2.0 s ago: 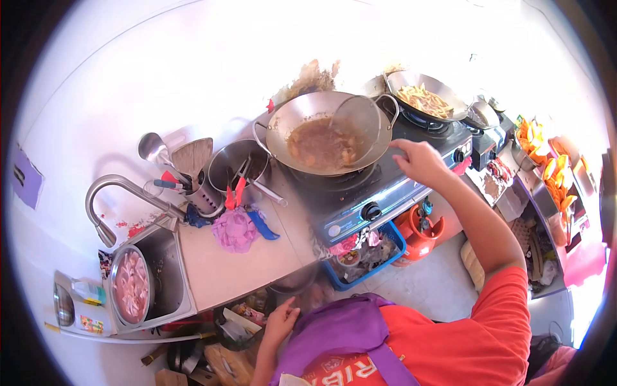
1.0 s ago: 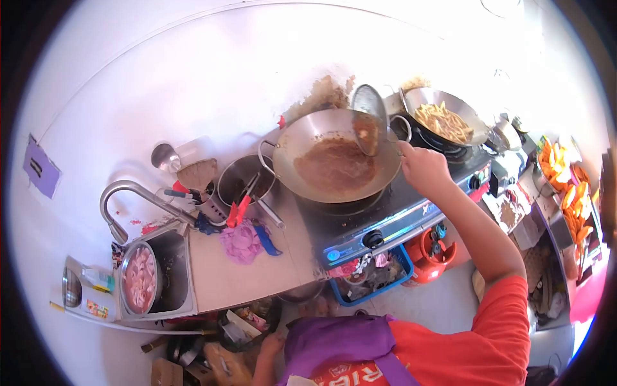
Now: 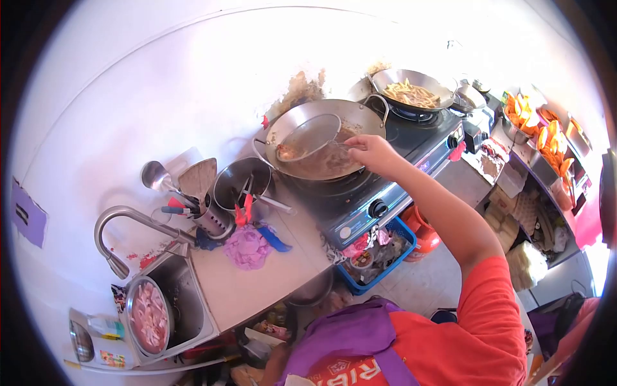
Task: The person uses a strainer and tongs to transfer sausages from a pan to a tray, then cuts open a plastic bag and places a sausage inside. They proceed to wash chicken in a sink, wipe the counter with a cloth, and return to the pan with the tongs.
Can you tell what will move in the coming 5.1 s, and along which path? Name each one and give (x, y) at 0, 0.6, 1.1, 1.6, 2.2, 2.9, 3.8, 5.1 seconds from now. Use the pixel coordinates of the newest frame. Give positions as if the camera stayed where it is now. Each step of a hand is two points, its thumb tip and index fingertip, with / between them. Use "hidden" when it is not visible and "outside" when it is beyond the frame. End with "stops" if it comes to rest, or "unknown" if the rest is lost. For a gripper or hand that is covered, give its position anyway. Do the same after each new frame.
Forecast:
round metal mesh strainer: (308, 138) (349, 130) (314, 149) (279, 122) (226, 184) (228, 183) (230, 133) (311, 144)
right hand: (351, 151)/(346, 140) (393, 159)/(386, 146) (360, 172)/(356, 163) (333, 158)/(332, 140) (270, 201)/(254, 189) (270, 201)/(264, 191) (280, 176)/(275, 164) (361, 166)/(357, 155)

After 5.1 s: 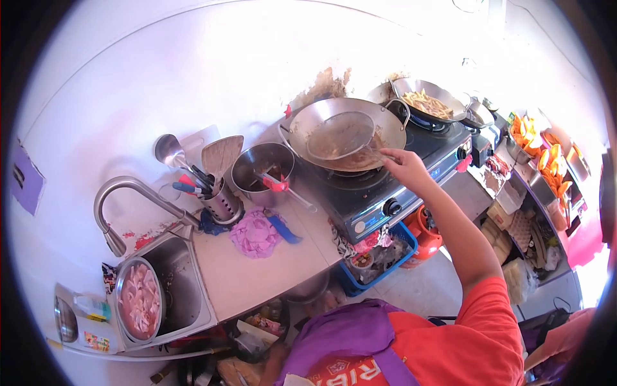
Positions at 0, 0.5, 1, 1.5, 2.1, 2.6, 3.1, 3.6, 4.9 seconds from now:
round metal mesh strainer: (340, 136) (385, 120) (349, 143) (370, 102) (343, 124) (386, 108) (349, 143) (332, 120) (243, 154)
right hand: (386, 162)/(382, 152) (421, 156)/(417, 144) (394, 170)/(391, 160) (402, 136)/(399, 123) (379, 149)/(374, 139) (420, 147)/(418, 132) (390, 173)/(389, 161) (372, 167)/(374, 151) (302, 181)/(283, 172)

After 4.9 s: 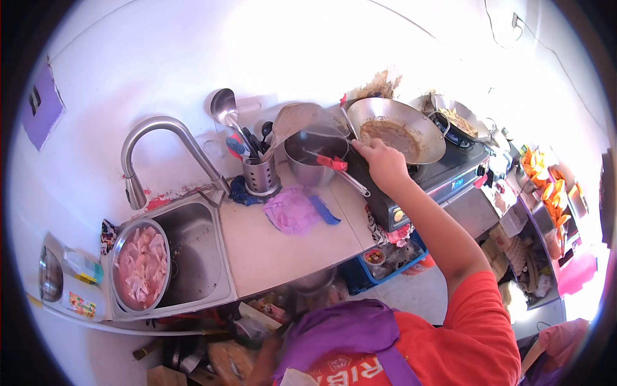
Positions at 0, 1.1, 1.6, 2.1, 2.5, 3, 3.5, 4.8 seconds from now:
round metal mesh strainer: (316, 124) (320, 111) (211, 257) (211, 258) (179, 251) (353, 78) (318, 142) hidden
left hand: (282, 339)/(279, 334) (278, 344)/(274, 341) (283, 364)/(277, 361) (290, 365)/(284, 364) (286, 364)/(280, 362) (283, 352)/(277, 347) (286, 338)/(285, 333) (405, 255)/(405, 244)
right hand: (369, 160)/(352, 149) (370, 223)/(360, 201) (242, 245)/(226, 244) (238, 243)/(222, 245) (233, 240)/(216, 241) (416, 180)/(406, 153) (356, 169)/(345, 154) (368, 333)/(365, 329)

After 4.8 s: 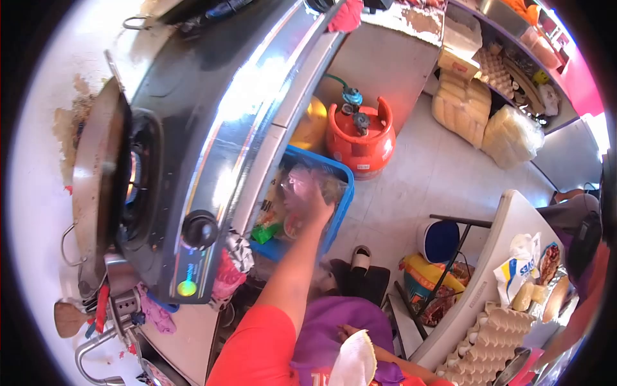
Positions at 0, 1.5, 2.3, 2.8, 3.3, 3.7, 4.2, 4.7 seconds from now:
clear plastic bag: hidden hidden (312, 189) (272, 268) (277, 295) (233, 301) (212, 350) (177, 325)
orange sausage: hidden hidden hidden hidden hidden hidden (197, 341) (182, 341)
left hand: (327, 199)/(316, 185) (340, 183)/(335, 184) (307, 221)/(305, 213) (297, 293)/(299, 285) (257, 322)/(260, 313) (217, 336)/(213, 309) (205, 352)/(221, 324) (191, 338)/(203, 326)
right hand: (339, 334)/(336, 326) (333, 320)/(331, 319) (321, 214)/(318, 210) (304, 266)/(305, 261) (280, 313)/(276, 302) (242, 341)/(238, 324) (181, 383)/(190, 359) (174, 377)/(158, 358)

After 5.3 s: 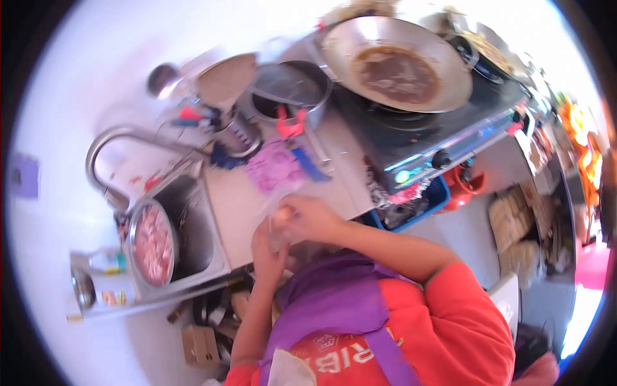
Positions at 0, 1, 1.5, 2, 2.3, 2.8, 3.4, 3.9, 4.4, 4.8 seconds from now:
clear plastic bag: (294, 217) (247, 243) (280, 236) (274, 242) (272, 242) (269, 244) (267, 245) (269, 244) (268, 242) (266, 240)
orange sausage: (283, 215) (230, 222) (260, 210) (252, 210) (245, 214) (245, 211) (240, 211) (242, 212) (241, 213) (236, 212)
blue-handled knife: (308, 164) (300, 158) (275, 203) (259, 206) (262, 212) (252, 211) (259, 221) (268, 221) (279, 224) (272, 204)
left hand: (287, 238)/(269, 218) (230, 229)/(216, 211) (249, 217)/(251, 204) (239, 220)/(239, 204) (230, 222)/(232, 208) (232, 222)/(231, 205) (223, 223)/(223, 206) (227, 222)/(234, 210) (224, 221)/(232, 210) (215, 222)/(226, 207)
right hand: (288, 225)/(283, 209) (304, 172)/(301, 150) (289, 221)/(277, 198) (270, 221)/(255, 204) (279, 228)/(262, 213) (267, 227)/(249, 213) (273, 236)/(251, 223) (282, 236)/(263, 224) (294, 239)/(275, 228) (283, 224)/(265, 208)

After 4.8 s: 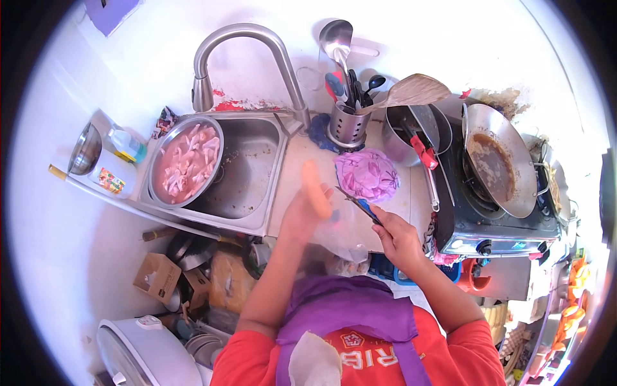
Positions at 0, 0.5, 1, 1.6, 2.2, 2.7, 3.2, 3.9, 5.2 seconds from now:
clear plastic bag: (339, 232) (340, 236) (338, 236) (339, 238) (345, 224) (375, 231) (354, 235) (370, 253) hidden
orange sausage: (315, 189) (320, 193) (317, 192) (315, 190) (318, 200) (411, 249) (514, 189) (493, 171) hidden
blue-handled knife: (362, 205) (335, 186) (340, 202) (340, 212) (375, 188) (378, 196) (378, 196) (378, 196) hidden
left hand: (304, 187)/(317, 180) (306, 192)/(321, 185) (308, 193)/(319, 186) (304, 189)/(319, 182) (317, 198)/(319, 188) (407, 252)/(408, 222) (346, 234)/(359, 203) (339, 239)/(353, 217) (250, 275)/(250, 272)
right hand: (377, 229)/(374, 207) (352, 209)/(349, 188) (357, 224)/(351, 204) (363, 236)/(353, 214) (382, 203)/(379, 181) (433, 259)/(437, 238) (521, 199)/(522, 185) (399, 297)/(424, 251) (258, 279)/(258, 279)

